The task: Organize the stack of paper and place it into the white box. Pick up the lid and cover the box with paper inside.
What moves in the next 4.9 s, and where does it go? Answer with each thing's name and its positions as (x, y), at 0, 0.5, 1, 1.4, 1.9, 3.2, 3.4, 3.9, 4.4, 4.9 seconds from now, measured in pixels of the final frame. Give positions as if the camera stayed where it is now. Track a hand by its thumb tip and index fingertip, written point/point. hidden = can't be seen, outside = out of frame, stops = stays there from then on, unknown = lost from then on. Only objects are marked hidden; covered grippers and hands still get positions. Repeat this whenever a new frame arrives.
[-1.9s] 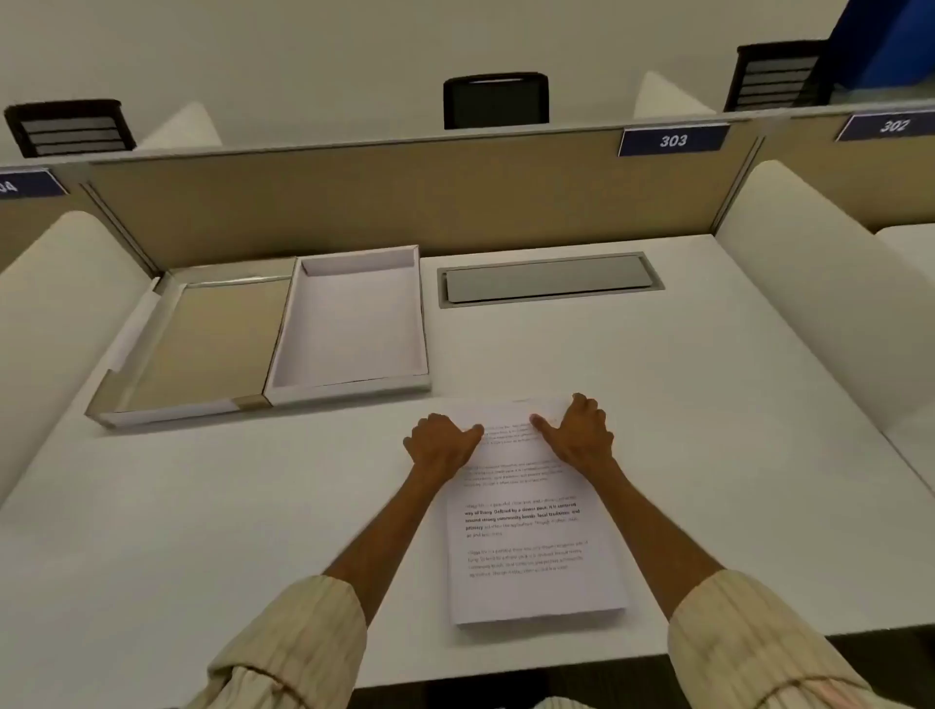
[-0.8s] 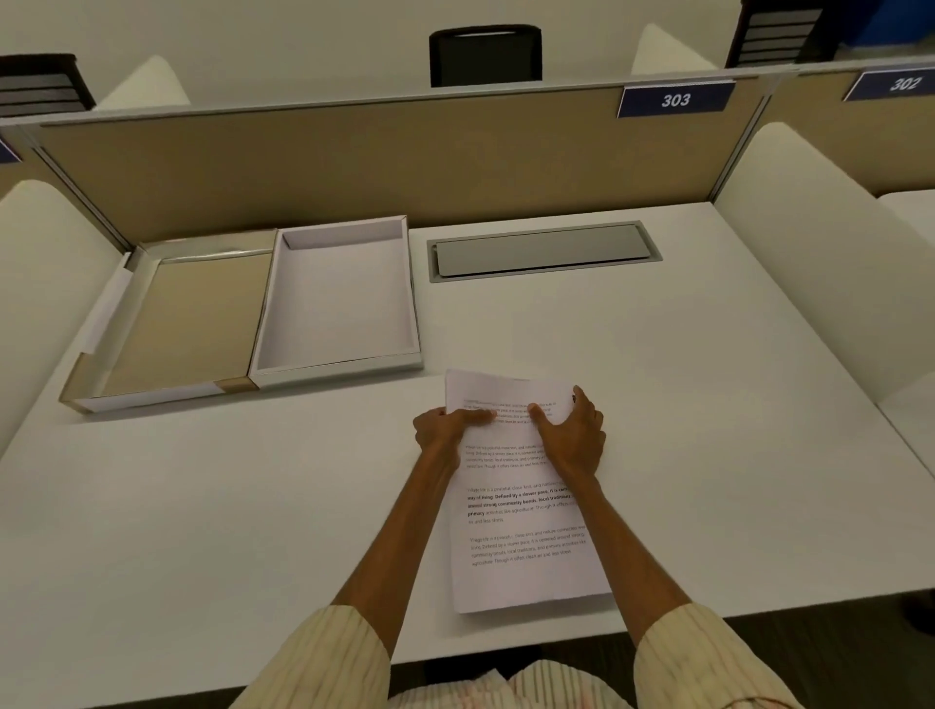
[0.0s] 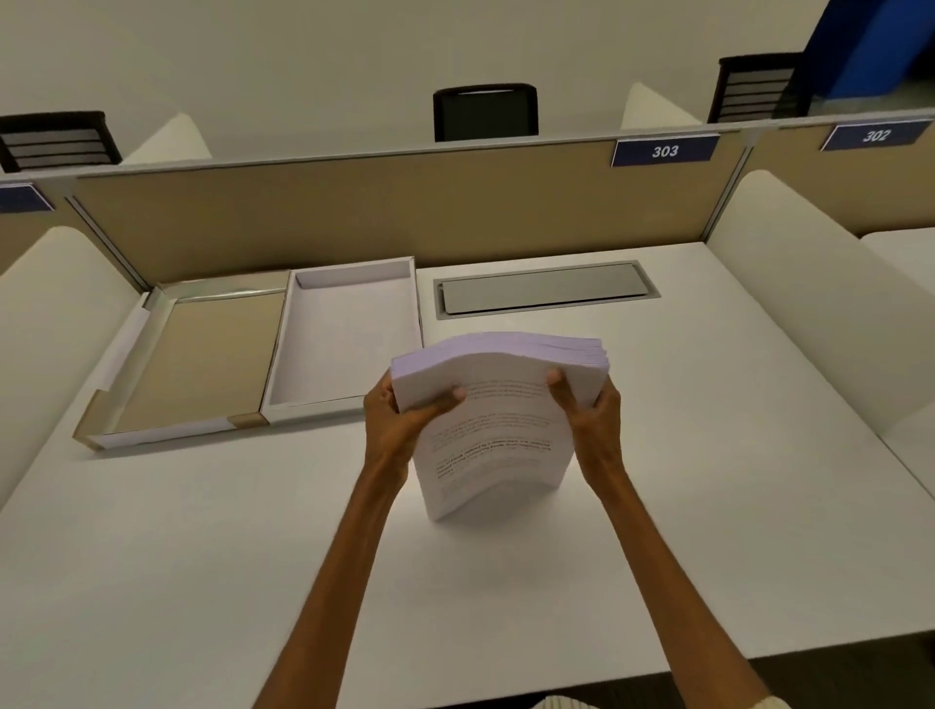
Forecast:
stack of printed paper: (497, 424) (499, 420) (493, 414) (490, 406) (445, 402) (350, 328) (350, 331) (347, 330) (338, 332) (338, 332)
left hand: (462, 393)/(438, 359) (448, 369)/(426, 359) (466, 411)/(441, 384) (469, 421)/(440, 402) (418, 391)/(392, 395) (318, 331)/(312, 333) (317, 332)/(312, 335) (310, 344)/(308, 344) (229, 355)/(229, 343) (138, 402)/(121, 393)
right hand: (557, 367)/(557, 354) (564, 355)/(562, 352) (515, 417)/(530, 394) (507, 412)/(524, 404) (469, 369)/(478, 374) (372, 311)/(386, 314) (374, 316)/(390, 321) (380, 329)/(393, 327) (316, 323)/(336, 308) (206, 378)/(233, 357)

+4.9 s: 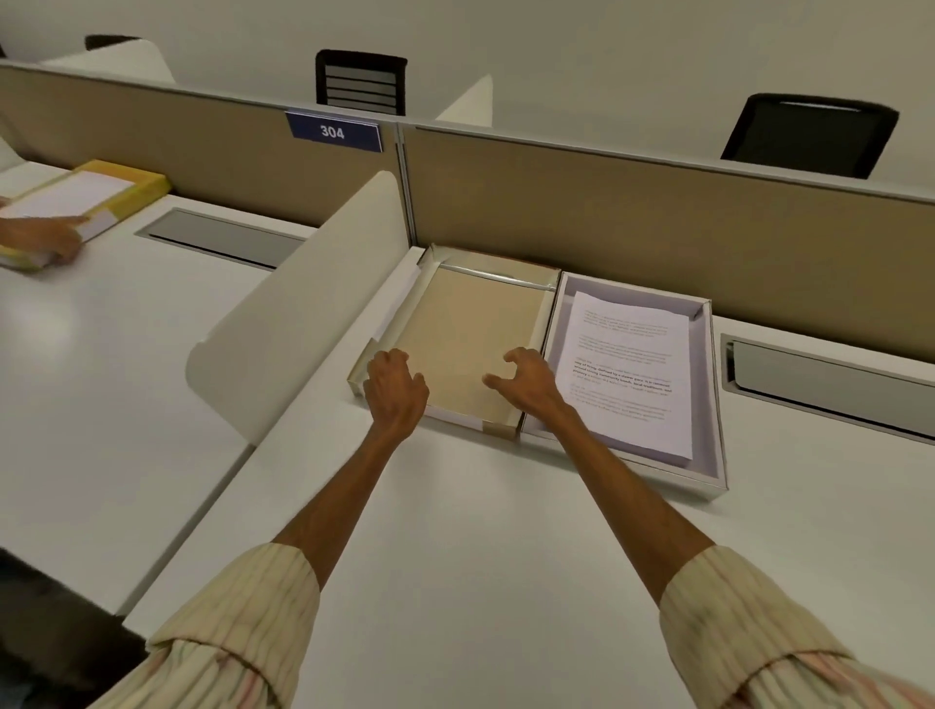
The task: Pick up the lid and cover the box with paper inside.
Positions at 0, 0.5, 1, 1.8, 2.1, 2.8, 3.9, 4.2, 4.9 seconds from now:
gold-edged box lid: (462, 339) (461, 337) (455, 319) (583, 284) (580, 297) (594, 286) (632, 353) (629, 358) (626, 368)
left hand: (418, 376)/(403, 359) (402, 398)/(385, 403) (411, 376)/(383, 368) (591, 329)/(544, 289) (529, 321)/(508, 321) (527, 348)/(512, 370) (583, 382)/(528, 376) (580, 394)/(524, 389) (547, 425)/(522, 430)
right hand: (484, 376)/(506, 358) (472, 427)/(469, 418) (454, 409)/(463, 414) (550, 209)/(579, 225) (563, 270)/(612, 244) (675, 267)/(679, 275) (723, 377)/(724, 388) (714, 387)/(717, 399) (709, 405)/(714, 439)

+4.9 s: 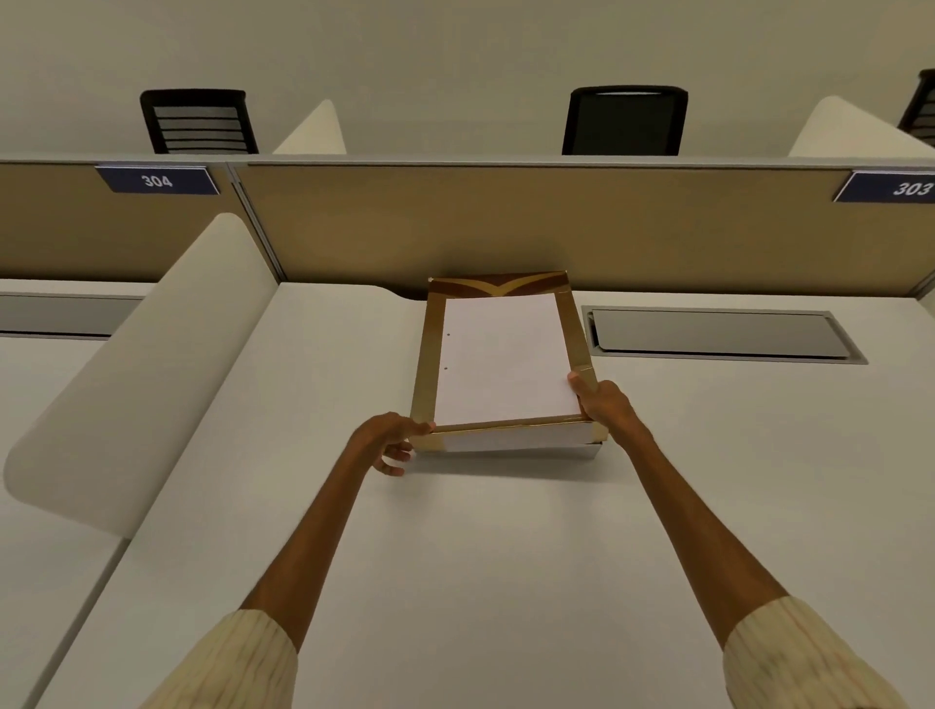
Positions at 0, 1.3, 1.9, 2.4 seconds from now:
gold-edged box lid: (503, 357) (502, 364) (504, 381) (503, 385)
left hand: (434, 429)/(415, 440) (438, 436)/(411, 437) (442, 397)/(424, 394) (430, 327)/(428, 333)
right hand: (570, 374)/(583, 402) (567, 400)/(599, 406) (573, 392)/(592, 394) (583, 331)/(589, 351)

